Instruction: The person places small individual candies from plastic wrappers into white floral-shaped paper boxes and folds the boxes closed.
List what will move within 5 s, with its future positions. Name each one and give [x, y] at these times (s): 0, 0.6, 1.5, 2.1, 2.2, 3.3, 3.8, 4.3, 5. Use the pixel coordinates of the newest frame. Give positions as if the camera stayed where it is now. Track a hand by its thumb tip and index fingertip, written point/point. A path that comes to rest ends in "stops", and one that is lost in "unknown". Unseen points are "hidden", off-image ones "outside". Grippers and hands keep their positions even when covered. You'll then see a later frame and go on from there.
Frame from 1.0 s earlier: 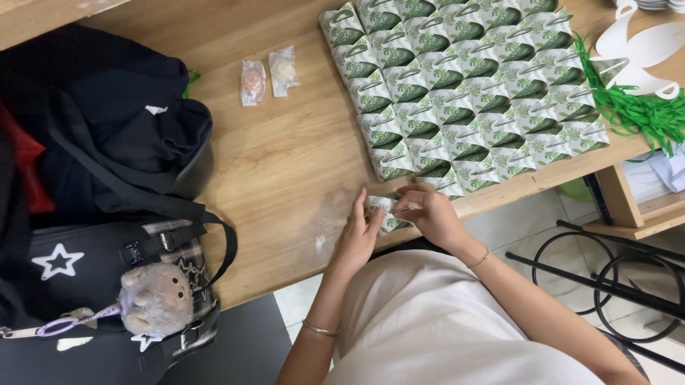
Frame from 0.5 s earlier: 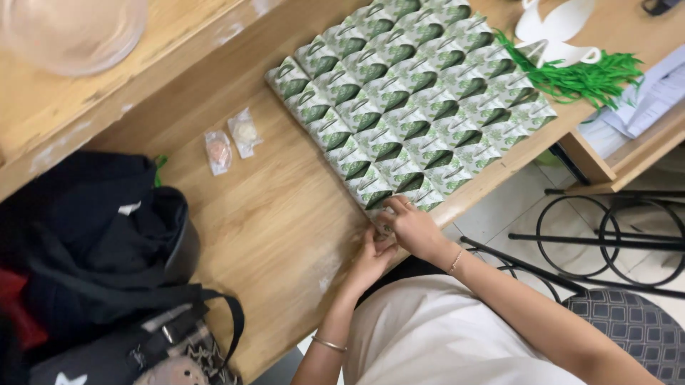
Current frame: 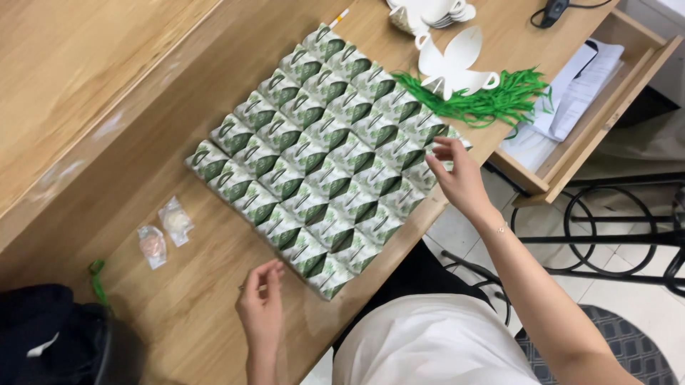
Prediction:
petal-shaped paper box, white inside and green outside: [452, 68] [448, 57] [317, 212] [240, 361] [241, 368] [214, 375] [233, 338] [242, 344] [253, 312]
pale yellow candy in clear wrapper: [177, 221] [177, 221] [177, 221] [177, 221] [177, 221] [200, 253] [220, 326] [244, 332] hidden
left hand: [272, 271]/[275, 264] [396, 198]/[390, 189] [322, 230]/[320, 222] outside/[238, 369] outside/[240, 377] outside/[205, 383] [215, 358]/[218, 335] [247, 340]/[238, 327] [276, 309]/[225, 298]
right hand: [427, 158]/[434, 139] [426, 86]/[431, 73] [383, 254]/[360, 257] [247, 236]/[245, 233] [230, 228]/[232, 227] [196, 253]/[193, 247] [226, 310]/[217, 303] [247, 307]/[232, 291] [275, 311]/[270, 297]

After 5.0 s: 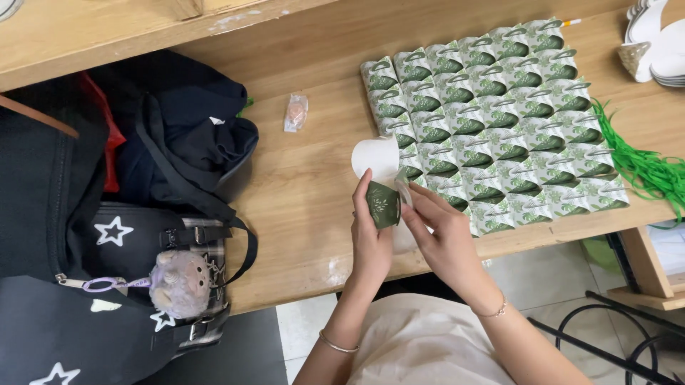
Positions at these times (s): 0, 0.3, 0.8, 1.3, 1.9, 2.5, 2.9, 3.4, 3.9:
petal-shaped paper box, white inside and green outside: [385, 195] [379, 188] [409, 202] [431, 210] [437, 197] [439, 191] [438, 191] [430, 189] [418, 190]
left hand: [392, 209]/[366, 172] [396, 206]/[355, 175] [343, 193]/[339, 170] [419, 199]/[424, 175] [431, 197]/[426, 187] [423, 188]/[414, 184] [414, 179]/[408, 175] [421, 193]/[417, 183] [398, 185]/[412, 174]
right hand: [406, 205]/[404, 195] [394, 216]/[392, 187] [431, 196]/[427, 185] [443, 205]/[444, 194] [448, 203]/[446, 195] [447, 194]/[446, 178] [472, 198]/[491, 148] [427, 205]/[436, 162] [434, 194]/[430, 164]

